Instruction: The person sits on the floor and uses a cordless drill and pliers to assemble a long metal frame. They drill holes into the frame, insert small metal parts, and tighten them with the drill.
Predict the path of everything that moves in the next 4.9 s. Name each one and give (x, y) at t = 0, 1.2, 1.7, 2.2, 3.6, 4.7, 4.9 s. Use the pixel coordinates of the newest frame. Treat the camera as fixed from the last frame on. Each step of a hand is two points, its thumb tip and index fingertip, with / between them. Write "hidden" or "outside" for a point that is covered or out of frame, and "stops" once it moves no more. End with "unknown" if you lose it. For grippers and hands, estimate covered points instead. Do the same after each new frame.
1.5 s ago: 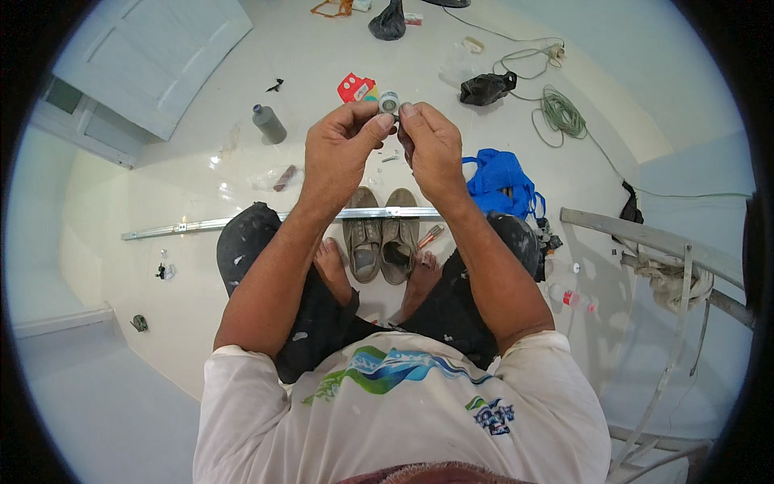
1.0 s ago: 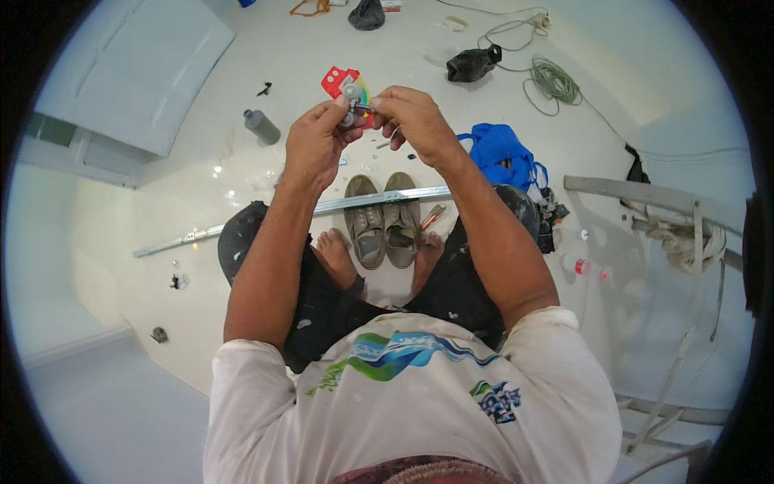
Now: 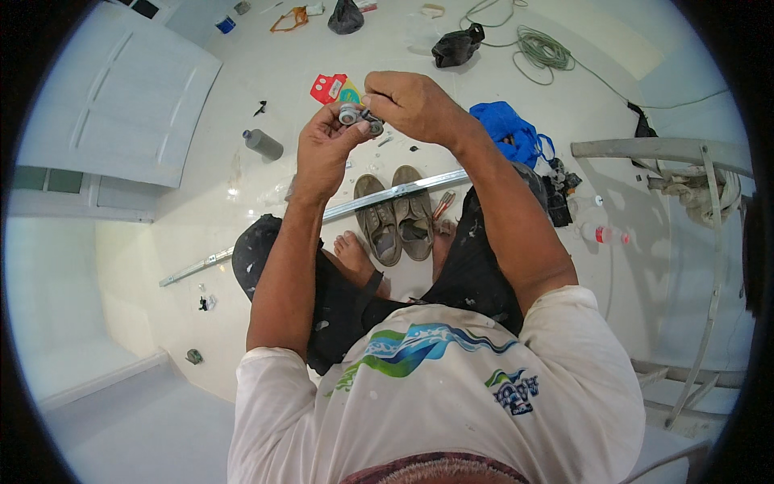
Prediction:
metal door roller with bolt: (360, 119) (344, 102) (345, 97) (332, 97) (336, 98) stops
left hand: (365, 124)/(363, 107) (350, 118)/(343, 89) (344, 116)/(332, 87) (328, 113)/(326, 84) (331, 105)/(332, 85) (335, 106)/(334, 87) (340, 107)/(340, 89)
right hand: (365, 99)/(373, 99) (356, 92)/(358, 120) (360, 90)/(364, 116) (348, 96)/(352, 123) (358, 85)/(366, 112) (354, 96)/(360, 105) (355, 86)/(363, 105)

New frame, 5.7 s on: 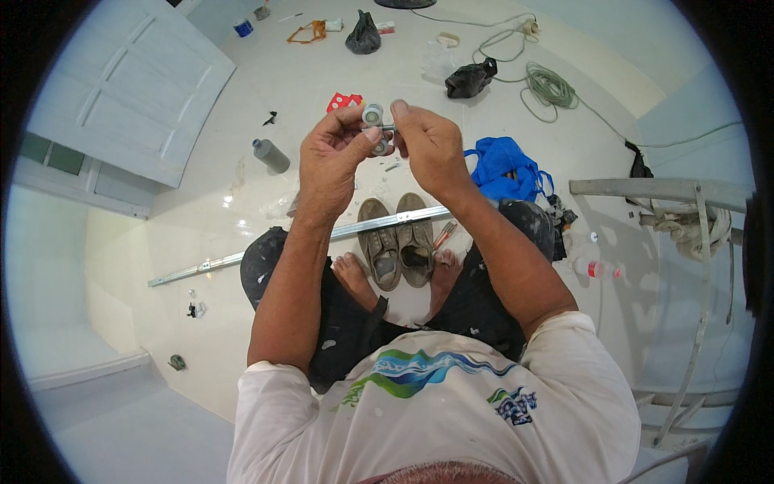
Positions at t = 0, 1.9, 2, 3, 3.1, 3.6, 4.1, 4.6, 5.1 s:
metal door roller with bolt: (377, 127) (364, 117) (363, 117) (375, 102) (371, 105) (369, 111) (366, 111) (370, 111) (343, 107)
left hand: (376, 132)/(373, 111) (348, 128)/(358, 123) (347, 128)/(358, 125) (338, 100)/(359, 110) (347, 107)/(364, 113) (351, 109)/(361, 124) (345, 113)/(357, 119) (345, 111)/(358, 129) (327, 108)/(353, 95)
right hand: (392, 114)/(395, 134) (364, 140)/(380, 149) (363, 141)/(379, 151) (379, 129)/(382, 143) (378, 130)/(379, 143) (377, 130)/(380, 152) (375, 134)/(380, 150) (377, 136)/(382, 152) (380, 161)/(390, 141)

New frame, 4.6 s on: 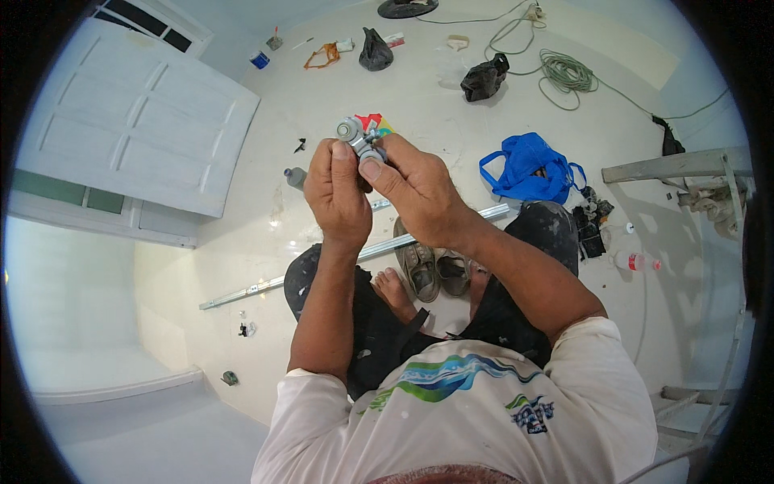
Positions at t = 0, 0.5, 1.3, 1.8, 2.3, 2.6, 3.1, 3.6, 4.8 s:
metal door roller with bolt: (360, 142) (347, 135) (388, 142) (407, 145) (385, 141) (390, 140) (404, 143) (407, 142) (412, 142)
grey cordless drill: hidden hidden (559, 340) (613, 288) (486, 271) (494, 263) (484, 271) (483, 269) (482, 258)
left hand: (336, 146)/(355, 159) (331, 139)/(355, 122) (382, 136)/(404, 124) (377, 120)/(423, 131) (345, 119)/(403, 134) (349, 118)/(406, 135) (363, 123)/(421, 135) (367, 124)/(423, 138) (377, 122)/(428, 143)
right hand: (367, 166)/(380, 177) (381, 185)/(394, 162) (551, 355)/(560, 343) (586, 300)/(602, 290) (480, 266)/(478, 196) (479, 269)/(489, 196) (479, 272)/(482, 194) (476, 272)/(484, 194) (470, 265)/(479, 192)

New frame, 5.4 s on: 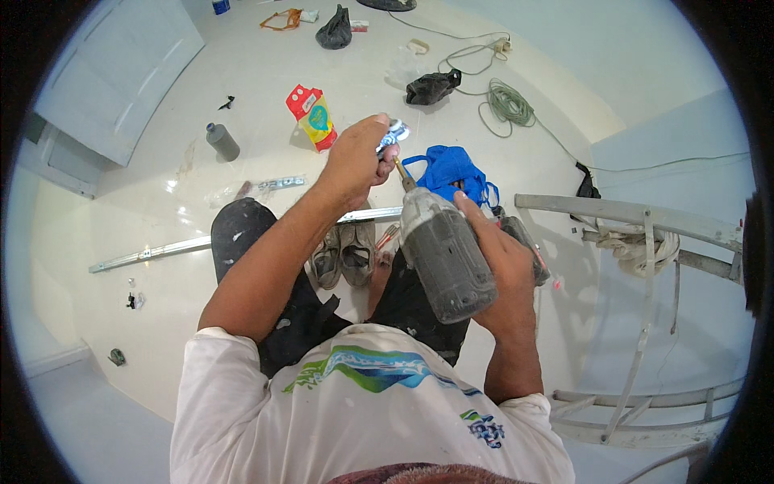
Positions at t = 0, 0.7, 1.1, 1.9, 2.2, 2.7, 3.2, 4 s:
metal door roller with bolt: (392, 136) (386, 132) (401, 152) (329, 139) (398, 202) (398, 194) (393, 162) (387, 134)
grey cordless drill: (444, 254) (472, 321) (471, 324) hidden hidden hidden hidden hidden
short metal mounting plate: (283, 183) (283, 183) (283, 183) (283, 183) (283, 183) (283, 183) (293, 170) (388, 112)
left hand: (378, 112)/(404, 133) (396, 134)/(403, 140) (407, 171)/(412, 144) (342, 129)/(339, 132) (399, 178)/(399, 191) (364, 183)/(363, 187) (278, 187)/(282, 183) (366, 162)/(368, 157)
right hand: (444, 261)/(465, 196) (456, 324)/(475, 324) (452, 325)/(462, 332) (457, 323)/(467, 327) (436, 212)/(433, 200) (400, 200)/(398, 196) (395, 166)/(396, 168) (394, 132)/(390, 133)

